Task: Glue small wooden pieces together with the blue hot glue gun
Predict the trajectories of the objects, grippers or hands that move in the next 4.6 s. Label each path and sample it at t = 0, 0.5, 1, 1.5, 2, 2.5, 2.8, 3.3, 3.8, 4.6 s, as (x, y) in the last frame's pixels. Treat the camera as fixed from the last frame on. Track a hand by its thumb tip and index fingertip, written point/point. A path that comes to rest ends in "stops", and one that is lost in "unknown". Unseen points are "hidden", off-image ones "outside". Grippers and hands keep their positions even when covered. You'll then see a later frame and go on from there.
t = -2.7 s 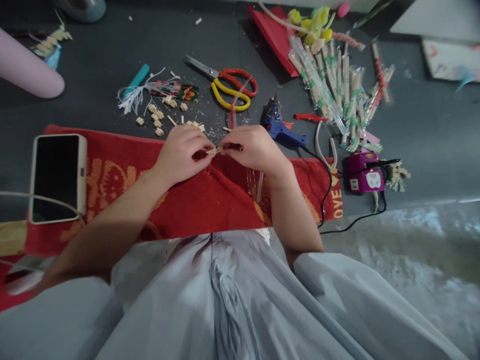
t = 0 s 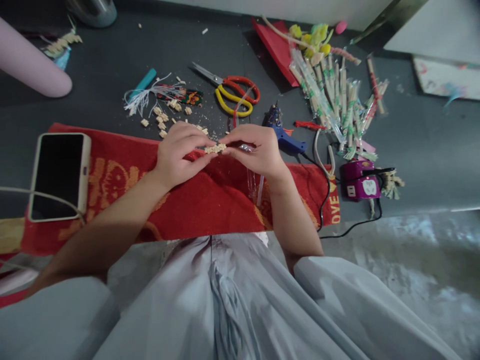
small glued wooden block assembly: (215, 149) (215, 148) (217, 144) (213, 144) (214, 147) (212, 146) (212, 146) (213, 145) (211, 143) (211, 140)
left hand: (219, 158)/(216, 147) (219, 158)/(214, 146) (219, 153)/(213, 138) (216, 151)/(212, 143) (217, 159)/(215, 146) (216, 154)/(211, 144) (216, 156)/(212, 146) (215, 151)/(210, 146) (214, 147)/(208, 144) (216, 143)/(208, 141)
right hand: (220, 153)/(216, 146) (218, 151)/(216, 145) (221, 148)/(218, 139) (219, 148)/(216, 139) (218, 151)/(216, 145) (216, 151)/(215, 145) (215, 151)/(214, 145) (216, 150)/(215, 145) (216, 147)/(216, 143) (214, 142)/(213, 143)

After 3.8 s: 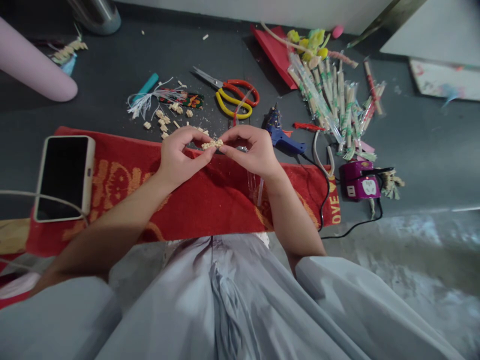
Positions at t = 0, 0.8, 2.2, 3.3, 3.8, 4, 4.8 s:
small glued wooden block assembly: (212, 144) (212, 142) (207, 141) (180, 121) stops
blue hot glue gun: (275, 132) (275, 132) (273, 132) (252, 121) (232, 130) stops
left hand: (215, 148)/(209, 146) (216, 145)/(209, 142) (216, 144)/(203, 142) (186, 120)/(178, 127) (180, 118)/(175, 124) (181, 117)/(175, 125) (185, 118)/(178, 125)
right hand: (216, 148)/(216, 144) (214, 144)/(214, 144) (289, 137)/(285, 130) (254, 149)/(247, 145) (244, 152)/(228, 159) stops

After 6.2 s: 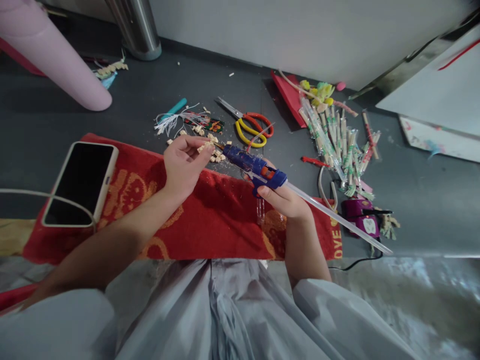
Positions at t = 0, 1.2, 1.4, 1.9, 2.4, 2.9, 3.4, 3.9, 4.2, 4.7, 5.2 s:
small glued wooden block assembly: (207, 145) (207, 146) (208, 145) (209, 146) (212, 149) (228, 167) (236, 177) (237, 179) (237, 179) (235, 173) (239, 175)
blue hot glue gun: (257, 168) (257, 169) (259, 168) (261, 168) (295, 153) (279, 164) (291, 162) stops
left hand: (212, 146)/(205, 146) (213, 147)/(205, 147) (213, 146)/(205, 147) (214, 146)/(204, 149) (216, 149)/(208, 150) (235, 171)/(224, 168) (237, 185)/(234, 178) (237, 184)/(235, 180) (238, 184)/(234, 181) (240, 175)/(234, 174) (244, 174)/(235, 181)
right hand: (257, 189)/(247, 186) (258, 189)/(245, 185) (260, 189)/(243, 182) (262, 191)/(246, 181) (287, 170)/(278, 163) (271, 172)/(272, 157) (248, 181)/(241, 175) (245, 183)/(242, 178) (245, 182)/(243, 179) (249, 177)/(244, 170) (247, 179)/(240, 172)

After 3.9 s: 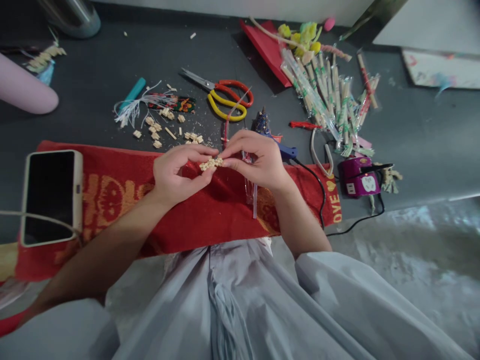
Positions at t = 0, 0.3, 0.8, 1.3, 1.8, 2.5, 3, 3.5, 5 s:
left hand: (214, 168)/(210, 164) (214, 168)/(209, 165) (214, 158)/(209, 158) (218, 155)/(213, 165) (213, 152)/(211, 168) (214, 162)/(213, 156) stops

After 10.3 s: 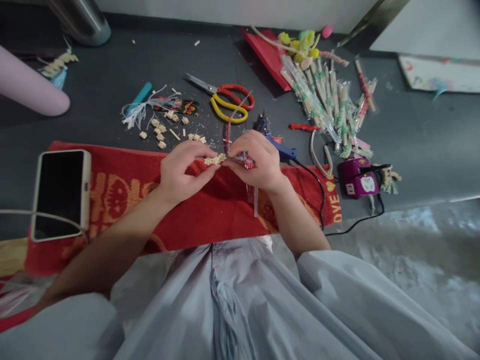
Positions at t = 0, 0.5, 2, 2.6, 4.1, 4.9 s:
small glued wooden block assembly: (215, 159) (215, 159) (211, 143) (214, 147) (213, 147) (214, 153)
left hand: (216, 163)/(213, 158) (219, 164)/(214, 157) (207, 139)/(203, 149) (211, 149)/(203, 152) (212, 147)/(203, 152) (210, 156)/(213, 150)
right hand: (224, 163)/(226, 157) (221, 168)/(218, 153) (222, 151)/(228, 158) (223, 150)/(225, 161) (241, 132)/(240, 142) (217, 191)/(215, 195)

